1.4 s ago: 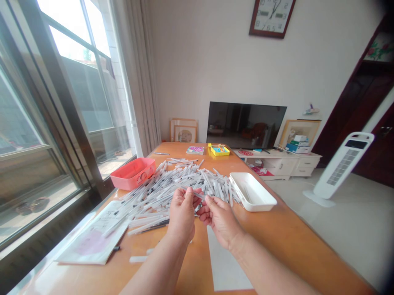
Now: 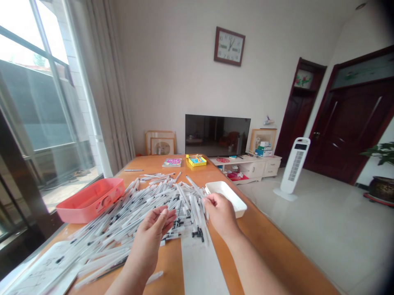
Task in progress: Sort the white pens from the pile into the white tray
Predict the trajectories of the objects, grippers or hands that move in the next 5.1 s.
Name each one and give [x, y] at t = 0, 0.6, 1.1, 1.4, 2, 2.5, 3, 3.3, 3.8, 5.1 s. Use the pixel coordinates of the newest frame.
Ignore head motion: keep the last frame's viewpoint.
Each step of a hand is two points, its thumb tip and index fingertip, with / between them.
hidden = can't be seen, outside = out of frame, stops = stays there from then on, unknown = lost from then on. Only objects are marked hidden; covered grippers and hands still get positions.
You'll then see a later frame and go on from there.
white pen: [204, 194] [216, 183] [224, 190] [227, 193] hidden hidden hidden hidden hidden hidden
white pen barrel: [153, 278] [153, 278] [153, 278] [153, 278] [153, 278] [153, 278] [153, 278] [144, 283] hidden [126, 217]
left hand: [169, 209]/[168, 208] [169, 209]/[166, 208] [168, 209]/[167, 211] [166, 209]/[166, 211] [163, 209]/[164, 212] [142, 207]/[142, 208] [135, 208]/[134, 209] [134, 207]/[133, 209] [148, 211]/[146, 212] [128, 212]/[130, 211]
right hand: [206, 201]/[205, 204] [225, 188]/[225, 187] [238, 174]/[238, 175] [226, 179]/[231, 173] [219, 194]/[219, 192] [190, 212]/[189, 214] [163, 271]/[160, 270] [162, 275]/[160, 277] [184, 219]/[186, 222] [158, 236]/[159, 235]

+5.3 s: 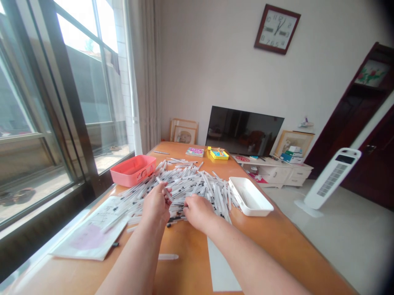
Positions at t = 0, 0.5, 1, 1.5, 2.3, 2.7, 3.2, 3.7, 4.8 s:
white pen barrel: [163, 188] [165, 190] [179, 194] [194, 195] [207, 206] [207, 206] [206, 205] [203, 205] [206, 205]
thin pen refill: hidden [182, 195] [220, 183] [227, 186] [224, 194] [221, 196] [215, 199] hidden hidden
left hand: [167, 183]/[167, 183] [167, 183]/[168, 184] [181, 186]/[182, 186] [200, 197]/[203, 193] [214, 209]/[217, 209] [214, 210]/[217, 212] [212, 209]/[215, 210] [212, 208]/[213, 209] [212, 208]/[213, 212]
right hand: [187, 208]/[186, 209] [186, 196]/[186, 198] [219, 186]/[220, 180] [224, 190]/[221, 192] [226, 191]/[226, 189] [220, 197]/[228, 181] [220, 201]/[214, 194] [228, 211]/[225, 210] [221, 201]/[220, 199]

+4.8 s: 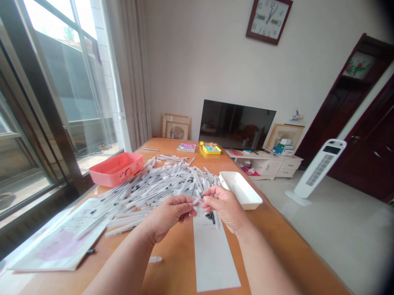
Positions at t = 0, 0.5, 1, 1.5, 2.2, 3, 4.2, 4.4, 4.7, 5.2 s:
left hand: [195, 206]/[197, 210] [197, 206]/[198, 212] [197, 208]/[199, 214] [198, 209]/[200, 214] [201, 209]/[199, 219] [201, 208]/[198, 217] [197, 208]/[196, 217] [197, 209]/[196, 216] [197, 206]/[196, 215] [197, 206]/[197, 210]
right hand: [206, 198]/[205, 196] [205, 200]/[204, 198] [205, 201]/[205, 200] [205, 202]/[205, 203] [205, 205]/[203, 205] [203, 197]/[205, 208] [203, 199]/[205, 208] [201, 199]/[207, 210] [204, 194]/[206, 208] [203, 194]/[210, 205]

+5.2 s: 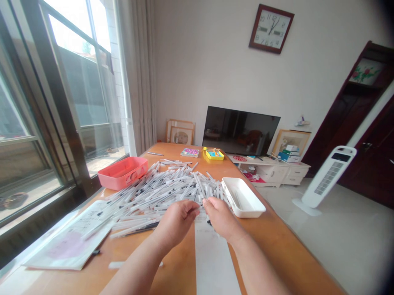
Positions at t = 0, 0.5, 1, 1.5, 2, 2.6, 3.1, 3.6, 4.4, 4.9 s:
white pen barrel: [199, 207] [200, 209] [201, 207] [199, 207] [171, 199] [169, 203] [173, 203] [173, 199] [179, 201] [183, 199]
translucent pen cap: hidden hidden hidden hidden hidden hidden [197, 200] [191, 209] [187, 205] [189, 203]
left hand: [199, 211]/[199, 216] [198, 212]/[196, 222] [199, 211]/[195, 220] [202, 210]/[196, 218] [178, 190]/[175, 192] [169, 191]/[168, 193] [175, 193]/[173, 196] [171, 191]/[165, 194] [175, 191]/[169, 197] [179, 191]/[177, 195]
right hand: [205, 200]/[212, 211] [208, 199]/[214, 211] [211, 195]/[209, 209] [209, 196]/[207, 208] [204, 212]/[202, 214] [188, 214]/[192, 216] [196, 206]/[194, 198] [196, 203]/[197, 204] [190, 205]/[192, 205] [193, 202]/[193, 203]

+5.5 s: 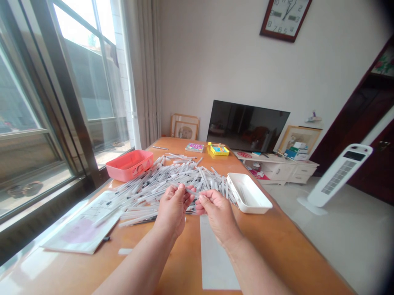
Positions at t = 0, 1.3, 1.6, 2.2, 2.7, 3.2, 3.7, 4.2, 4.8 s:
white pen barrel: [192, 193] [203, 190] [203, 189] [243, 175] [248, 178] hidden hidden hidden hidden
translucent pen cap: [198, 196] [212, 192] [211, 190] [249, 168] [247, 170] hidden hidden hidden hidden
left hand: [187, 183]/[184, 189] [193, 188]/[191, 186] [196, 188]/[193, 185] [195, 187]/[193, 193] [183, 183]/[181, 186] [183, 183]/[181, 187] [172, 179]/[170, 180] [164, 176]/[162, 177] [164, 177]/[162, 178]
right hand: [200, 194]/[200, 197] [216, 187]/[216, 186] [214, 188]/[211, 188] [236, 181]/[232, 178] [249, 188]/[252, 187] [248, 193]/[246, 195] [230, 189]/[227, 189] [195, 214]/[191, 215] [193, 211]/[191, 213]

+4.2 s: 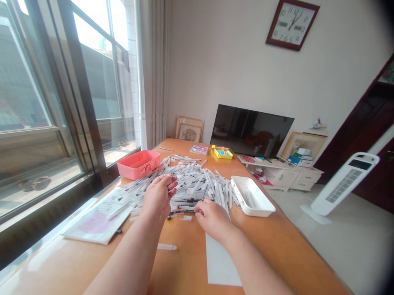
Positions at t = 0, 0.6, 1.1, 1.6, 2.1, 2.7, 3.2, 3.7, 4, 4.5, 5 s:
white pen barrel: [166, 247] [166, 247] [166, 247] [166, 247] [168, 246] [182, 212] [192, 190] [205, 200] [210, 202] stops
thin pen refill: hidden hidden [198, 201] [186, 212] [173, 223] [204, 200] [213, 185] [226, 188] [229, 190] [226, 192] [223, 195]
left hand: [174, 175]/[172, 176] [175, 176]/[172, 177] [175, 175]/[172, 176] [178, 175]/[176, 178] [173, 172]/[172, 175] [182, 178]/[178, 179] [194, 186]/[194, 183] [210, 199]/[213, 195] [215, 202]/[218, 203] [214, 206]/[217, 207] [213, 208]/[214, 210]
right hand: [201, 213]/[198, 214] [200, 209]/[198, 211] [212, 202]/[203, 199] [205, 224]/[202, 224] [177, 244]/[178, 245] [208, 204]/[209, 207] [218, 196]/[214, 190] [240, 181]/[234, 179] [243, 181]/[238, 178] [233, 185]/[240, 175] [231, 186]/[235, 179]

